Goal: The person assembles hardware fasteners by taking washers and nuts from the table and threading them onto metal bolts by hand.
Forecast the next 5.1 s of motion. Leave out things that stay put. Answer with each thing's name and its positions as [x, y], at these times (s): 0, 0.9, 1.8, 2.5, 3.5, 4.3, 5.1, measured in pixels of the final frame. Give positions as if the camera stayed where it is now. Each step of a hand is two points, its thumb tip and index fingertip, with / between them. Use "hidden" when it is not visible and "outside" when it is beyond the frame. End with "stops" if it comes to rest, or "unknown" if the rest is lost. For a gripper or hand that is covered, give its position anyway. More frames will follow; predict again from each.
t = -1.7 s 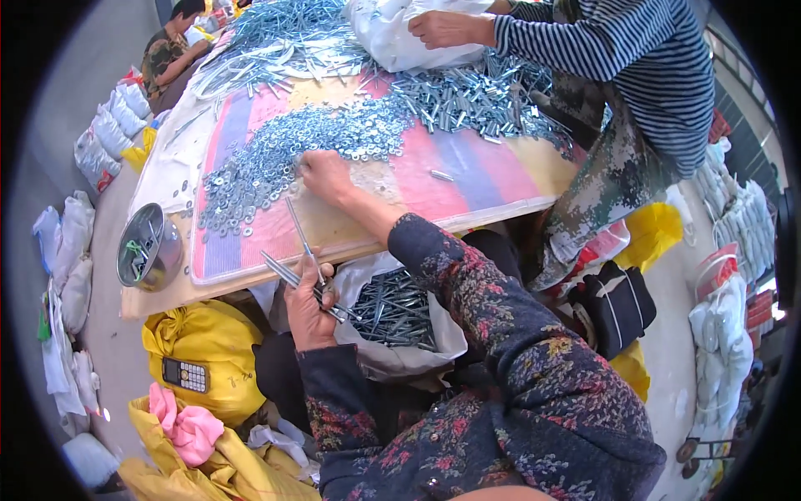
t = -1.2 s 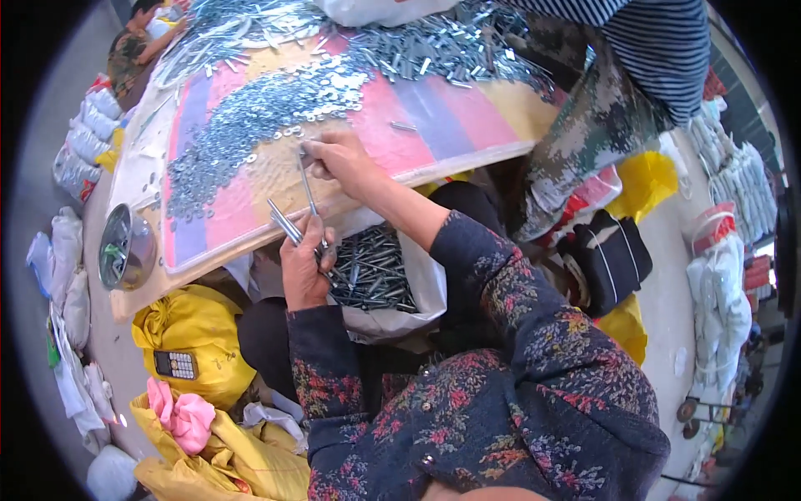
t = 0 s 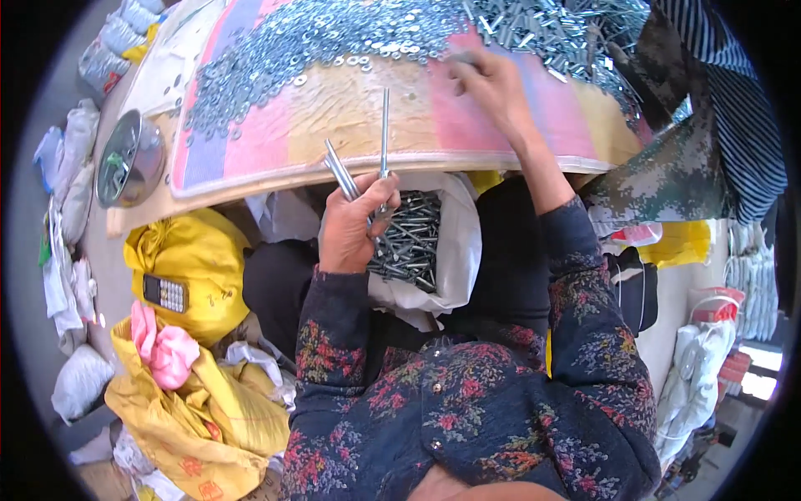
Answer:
bunch of long metal bolts: [343, 175] [304, 187] [326, 175] [346, 169] [335, 180] [273, 181] [260, 187]
long metal bolt: [384, 135] [336, 143] [367, 135] [389, 131] [377, 144] [299, 137] [285, 140]
left hand: [388, 181]/[395, 181] [349, 182]/[351, 179] [372, 180]/[372, 179] [391, 178]/[391, 182] [381, 192]/[379, 192] [329, 187]/[329, 180] [300, 196]/[306, 176]
right hand: [461, 64]/[454, 61] [384, 92]/[390, 87] [372, 79]/[369, 94] [464, 34]/[469, 28] [380, 94]/[381, 96] [315, 218]/[309, 204] [290, 275]/[277, 256]

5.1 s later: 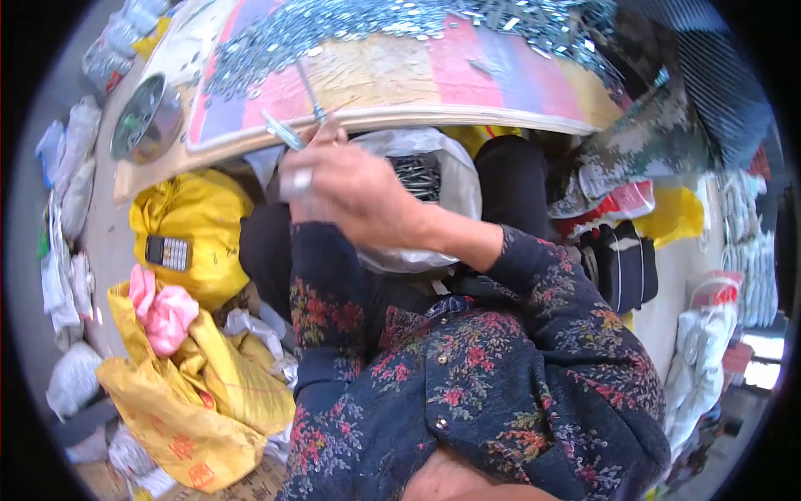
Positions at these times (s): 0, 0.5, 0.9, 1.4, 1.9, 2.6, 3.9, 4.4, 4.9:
bunch of long metal bolts: [284, 134] [304, 144] [366, 141] [392, 133] [379, 128] [371, 136] [284, 151] [300, 153] [317, 143]
long metal bolt: [310, 94] [374, 107] hidden hidden hidden hidden hidden hidden hidden
long metal bolt: hidden hidden hidden [426, 116] [404, 100] [402, 106] [306, 108] [326, 110] [348, 105]
short metal sleeve: [483, 68] [483, 68] [483, 68] [483, 68] [482, 51] [442, 63] [321, 162] hidden hidden
left hand: [321, 141]/[326, 128] [340, 139]/[346, 148] [396, 150]/[402, 167] [417, 142]/[424, 160] [403, 128]/[420, 143] [400, 142]/[408, 153] [315, 137]/[326, 135] [332, 140]/[340, 134] [354, 142]/[359, 134]
right hand: [311, 196]/[301, 177] [369, 137]/[369, 138] [379, 127]/[378, 138] [443, 80]/[448, 87] [476, 61]/[484, 59] [451, 56]/[440, 55] [319, 58]/[328, 53] [330, 50]/[330, 48] [357, 74]/[357, 88]

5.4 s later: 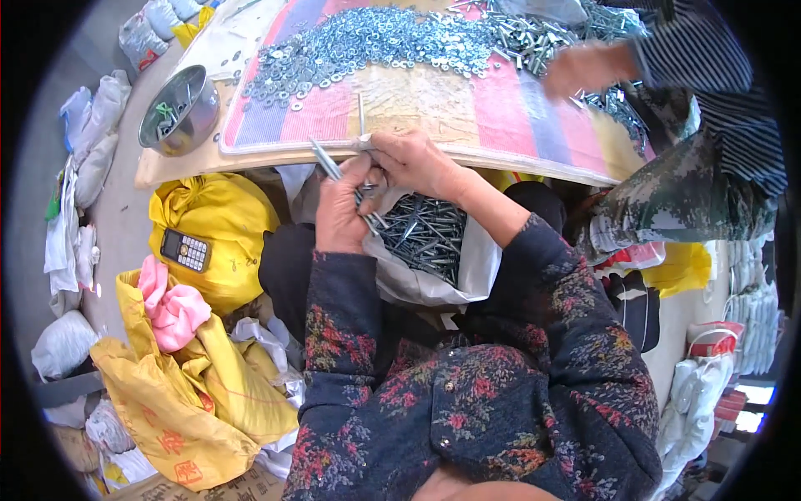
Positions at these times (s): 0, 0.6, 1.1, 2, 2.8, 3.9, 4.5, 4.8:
bunch of long metal bolts: [328, 163] [342, 161] [375, 164] [353, 168] [368, 174] [416, 161] [373, 160] [353, 161]
long metal bolt: [362, 123] [378, 126] [419, 144] [394, 135] [413, 144] [463, 137] [416, 134] [384, 111]
left hand: [364, 155]/[370, 158] [384, 159]/[387, 160] [416, 172]/[422, 176] [397, 173]/[397, 174] [411, 185]/[410, 187] [444, 183]/[445, 183] [418, 173]/[415, 176] [394, 161]/[390, 160]
right hand: [375, 157]/[374, 147] [393, 67]/[399, 77] [423, 108]/[425, 111] [402, 119]/[414, 112] [426, 94]/[426, 105] [469, 89]/[468, 91] [418, 134]/[419, 126] [397, 173]/[398, 156]

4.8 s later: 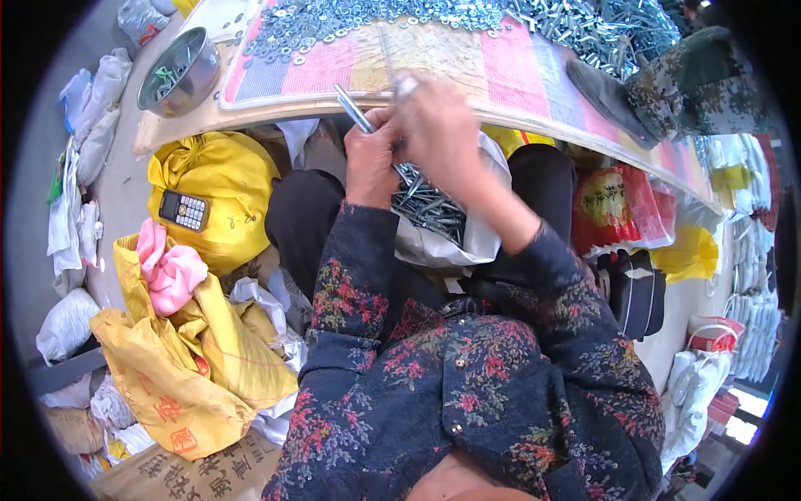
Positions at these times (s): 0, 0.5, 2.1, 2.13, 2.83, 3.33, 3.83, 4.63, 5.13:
bunch of long metal bolts: [355, 113] [331, 109] [431, 126] [432, 125] [421, 122] [339, 123] [308, 125] [364, 118] [321, 122]
long metal bolt: hidden hidden [475, 113] [475, 112] [461, 103] [388, 90] [331, 97] [395, 90] [350, 86]
short metal sleeve: hidden hidden hidden hidden [497, 60] [382, 139] [350, 133] hidden hidden
left hand: [398, 113]/[394, 112] [388, 113]/[385, 110] [456, 140]/[466, 158] [457, 139]/[467, 158] [455, 138]/[458, 152] [367, 112]/[386, 108] [336, 113]/[355, 105] [400, 121]/[407, 122] [366, 116]/[380, 118]
right hand: [400, 122]/[402, 106] [369, 148]/[364, 130] [525, 21]/[529, 27] [524, 21]/[529, 24] [507, 50]/[501, 62] [376, 117]/[373, 115] [351, 47]/[347, 38] [397, 44]/[403, 55] [372, 91]/[364, 84]

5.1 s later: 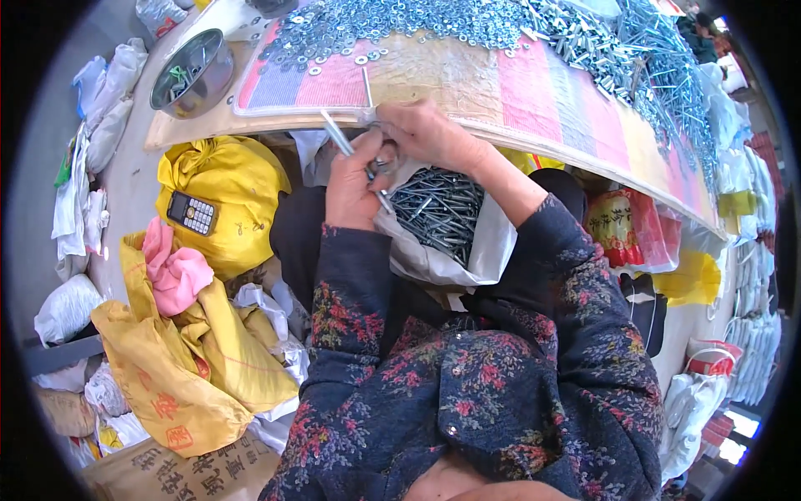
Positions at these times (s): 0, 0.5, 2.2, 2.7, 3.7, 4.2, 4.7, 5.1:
bunch of long metal bolts: [338, 135] [349, 136] [437, 136] [434, 135] [400, 120] [358, 119] [355, 125] [389, 129]
long metal bolt: [369, 100] [386, 102] [478, 111] [478, 119] [447, 109] [397, 80] [394, 78] [441, 87]
small metal nut: hidden hidden hidden [487, 85] [444, 116] [400, 96] [398, 108] [439, 113]
left hand: [384, 133]/[398, 135] [395, 137]/[400, 139] [472, 149]/[473, 154] [469, 158]/[467, 162] [445, 139]/[442, 142] [410, 123]/[415, 123] [404, 130]/[415, 125] [434, 146]/[435, 148]
right hand: [390, 107]/[383, 100] [396, 58]/[401, 62] [515, 40]/[521, 41] [488, 77]/[487, 91] [447, 112]/[457, 115] [366, 209]/[360, 188] [424, 120]/[424, 100] [436, 120]/[423, 115]

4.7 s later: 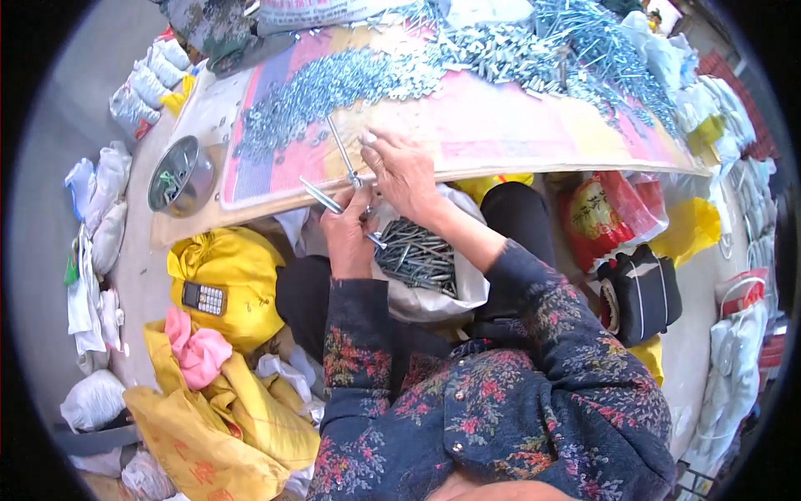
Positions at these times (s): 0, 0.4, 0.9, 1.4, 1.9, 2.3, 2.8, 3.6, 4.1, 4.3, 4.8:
bunch of long metal bolts: [322, 198] [346, 195] [337, 196] [394, 193] [393, 196] [387, 196] [383, 198] [378, 205] [329, 208] stops
long metal bolt: [343, 150] [376, 149] hidden hidden hidden hidden hidden hidden hidden hidden hidden
long metal bolt: hidden hidden hidden [414, 167] [420, 161] [408, 157] [411, 164] [411, 175] [357, 173] [342, 173] [345, 173]
short metal sleeve: hidden hidden hidden hidden hidden [474, 72] [439, 118] [422, 143] [363, 210] stops
small metal nut: [353, 175] [379, 171] hidden hidden hidden hidden hidden hidden hidden hidden hidden
left hand: [362, 193]/[371, 185] [386, 199]/[389, 200] [372, 199]/[376, 199] [421, 202]/[427, 205] [418, 193]/[430, 209] [414, 189]/[427, 190] [411, 198]/[419, 210] [403, 206]/[410, 219] [360, 202]/[372, 198] [353, 193]/[359, 189] [357, 192]/[362, 189]
right hand: [370, 180]/[367, 164] [376, 178]/[368, 177] [471, 91]/[476, 83] [410, 147]/[409, 156] [483, 68]/[492, 67] [471, 79]/[464, 79] [446, 108]/[436, 114] [426, 127]/[423, 133] [356, 172]/[364, 184] [321, 116]/[330, 102] [353, 124]/[356, 116]

